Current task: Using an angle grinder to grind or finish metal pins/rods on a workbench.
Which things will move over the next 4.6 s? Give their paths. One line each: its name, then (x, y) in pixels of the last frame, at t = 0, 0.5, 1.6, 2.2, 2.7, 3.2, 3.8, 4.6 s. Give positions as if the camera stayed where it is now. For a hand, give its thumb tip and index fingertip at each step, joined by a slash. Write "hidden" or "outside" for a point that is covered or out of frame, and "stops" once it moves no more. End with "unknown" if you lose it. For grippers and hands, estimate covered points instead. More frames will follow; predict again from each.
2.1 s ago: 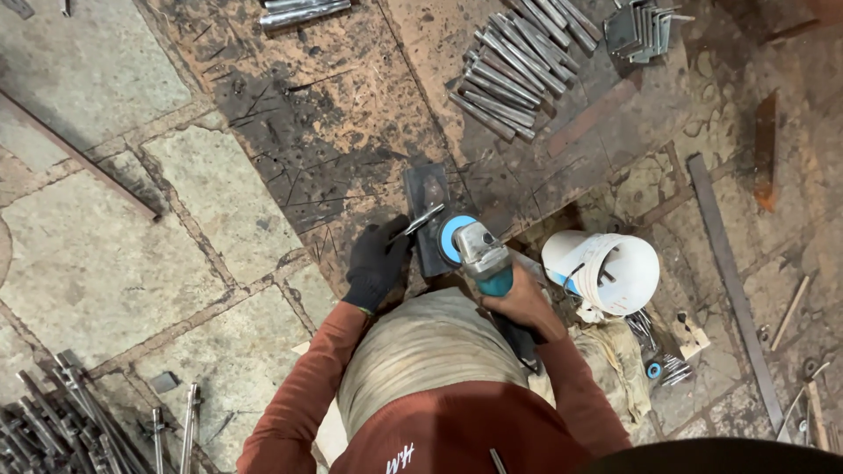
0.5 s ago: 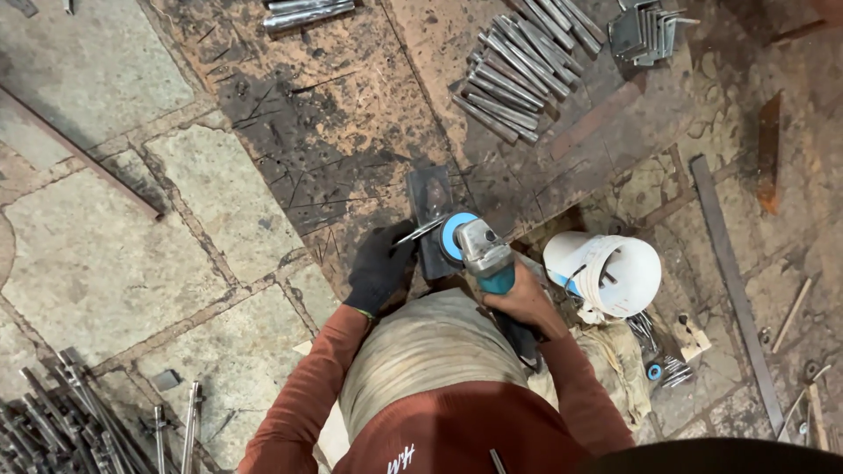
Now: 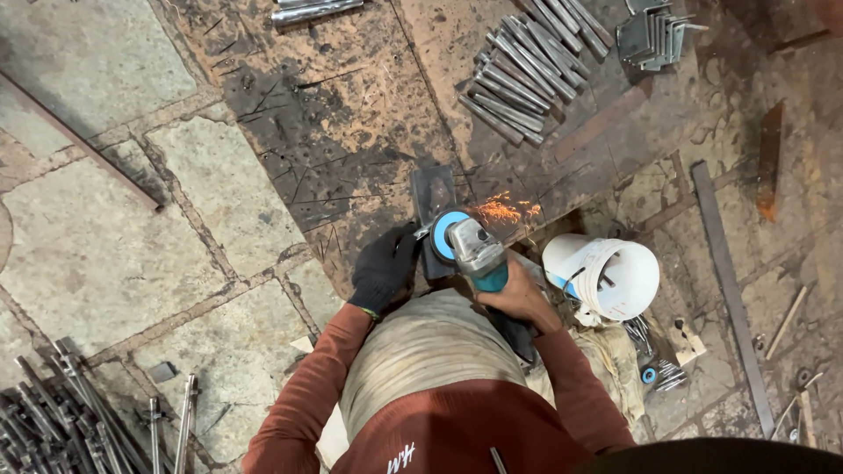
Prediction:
teal angle grinder: (485, 266) (487, 263) (478, 264) (482, 261) (500, 261) (514, 272) (547, 222) (486, 242)
shiny steel pin: (421, 232) (422, 226) (416, 229) (409, 217) (371, 170) outside (344, 15) (344, 15)
left hand: (414, 236)/(412, 226) (404, 229)/(412, 251) (403, 234)/(406, 229) (389, 220)/(406, 244) (359, 192)/(365, 186) outside (498, 308)/(506, 262) (502, 250)/(506, 245)
right hand: (478, 298)/(486, 258) (480, 292)/(485, 256) (471, 293)/(478, 255) (475, 289)/(486, 247) (489, 287)/(494, 252) (501, 296)/(512, 269) (527, 237)/(537, 222) (479, 264)/(498, 224)

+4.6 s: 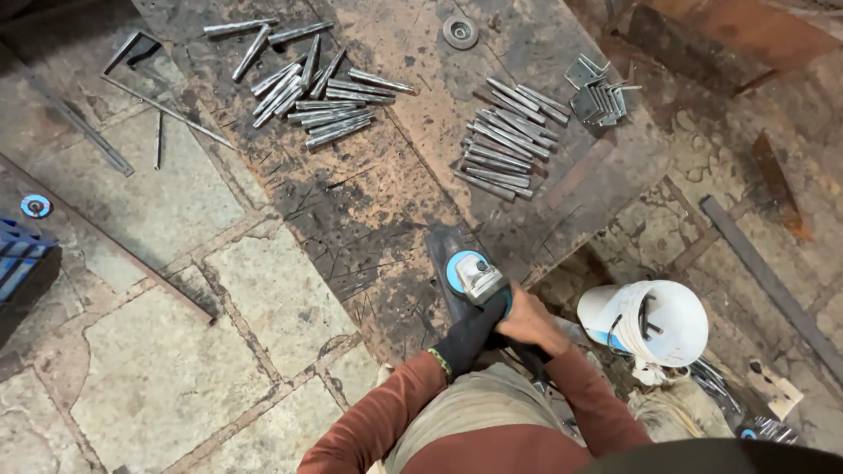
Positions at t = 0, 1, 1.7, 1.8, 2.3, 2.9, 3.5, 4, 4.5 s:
teal angle grinder: (493, 298) (489, 310) (495, 265) (498, 269) (515, 274) (513, 276) (501, 265) (503, 260) (502, 256)
left hand: (500, 298)/(510, 296) (499, 315)/(507, 310) (486, 311)/(485, 305) (480, 308)/(483, 307) (476, 246)/(471, 238) (506, 183)/(516, 165) (494, 191)/(502, 169) (482, 190)/(487, 179) (472, 199)/(480, 171)
right hand: (493, 322)/(504, 282) (497, 330)/(503, 294) (503, 288)/(506, 243) (504, 289)/(508, 245) (520, 265)/(537, 241) (494, 294)/(520, 233) (520, 260)/(534, 266) stops

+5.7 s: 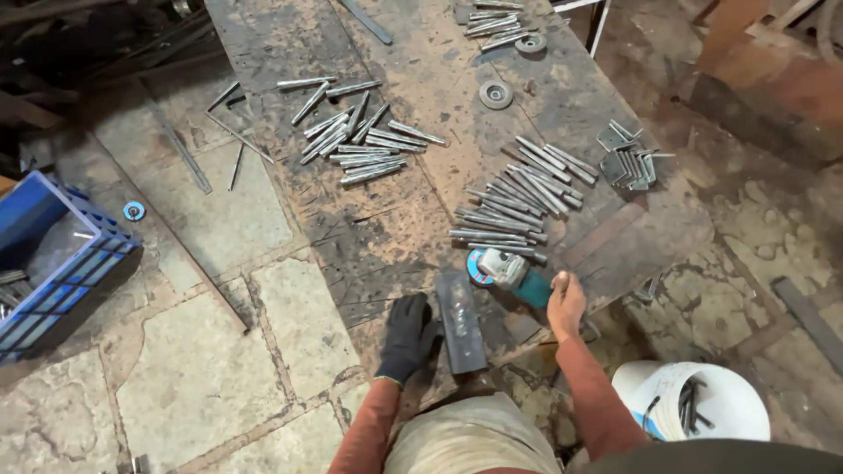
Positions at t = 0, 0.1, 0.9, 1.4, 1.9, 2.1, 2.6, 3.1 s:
teal angle grinder: (524, 280) (525, 278) (516, 281) (528, 304) (533, 304) (532, 304) (524, 301) (536, 311)
shiny steel pin: (416, 133) (416, 133) (416, 133) (416, 133) (418, 96) (421, 81) (443, 53) (443, 53)
bunch of polished steel pins: (365, 149) (365, 149) (365, 149) (364, 162) (359, 132) (361, 126) (354, 164) (354, 164)
left hand: (436, 324)/(423, 296) (437, 325)/(426, 297) (419, 314)/(413, 295) (399, 195)/(389, 165) (389, 152)/(390, 128) (387, 149)/(389, 124) (418, 296)/(401, 273) (449, 364)/(428, 339)
right hand: (560, 273)/(557, 282) (553, 269)/(556, 274) (525, 282)/(534, 276) (532, 307)/(542, 299) (538, 308)/(549, 298) (537, 307)/(549, 300) (541, 298)/(542, 292) (549, 301)/(547, 293)

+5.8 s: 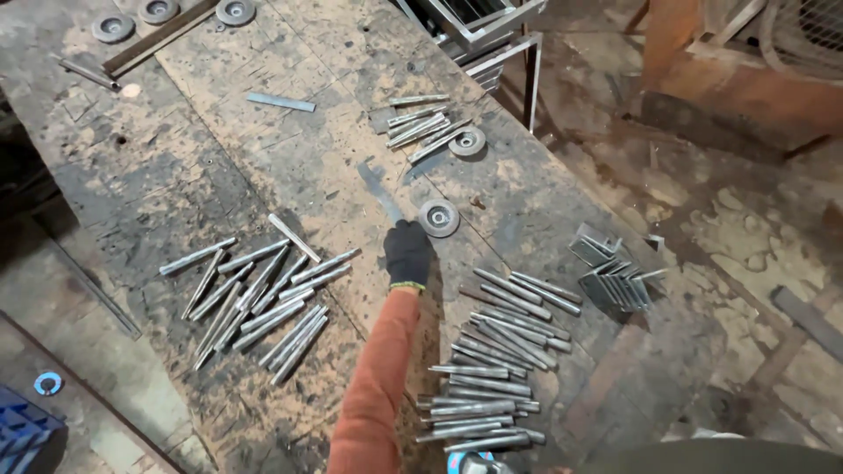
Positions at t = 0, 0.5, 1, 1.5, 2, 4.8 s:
teal angle grinder: (485, 466) outside outside outside outside (607, 452)
flat metal strip: (383, 195) (397, 238) (397, 238) (397, 238) (397, 238) (408, 216)
left hand: (417, 235)/(415, 237) (434, 368)/(418, 341) unknown

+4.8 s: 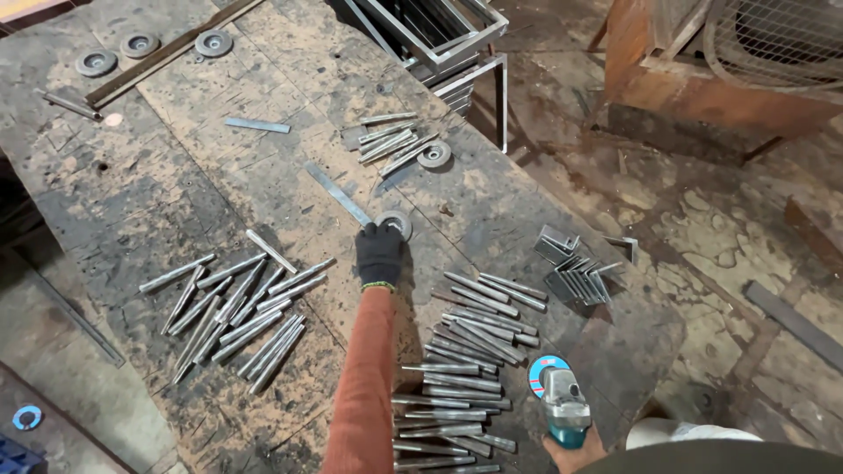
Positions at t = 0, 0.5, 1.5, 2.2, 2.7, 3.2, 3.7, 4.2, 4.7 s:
teal angle grinder: (568, 424) (580, 398) (572, 403) (552, 373) (558, 473) outside outside outside outside
flat metal strip: (340, 196) (353, 214) (349, 198) (323, 233) (323, 233) (323, 233) (323, 233) (323, 233) hidden
left hand: (396, 238)/(392, 231) (435, 367)/(422, 349) (398, 233)/(365, 220) (461, 437)/(449, 408) outside outside outside/(498, 469) (410, 398)/(410, 401) outside
right hand: (549, 457)/(580, 430) (560, 412)/(587, 393) (551, 414)/(590, 395) (533, 386)/(546, 375) (555, 464)/(535, 443) outside outside/(591, 462) outside outside

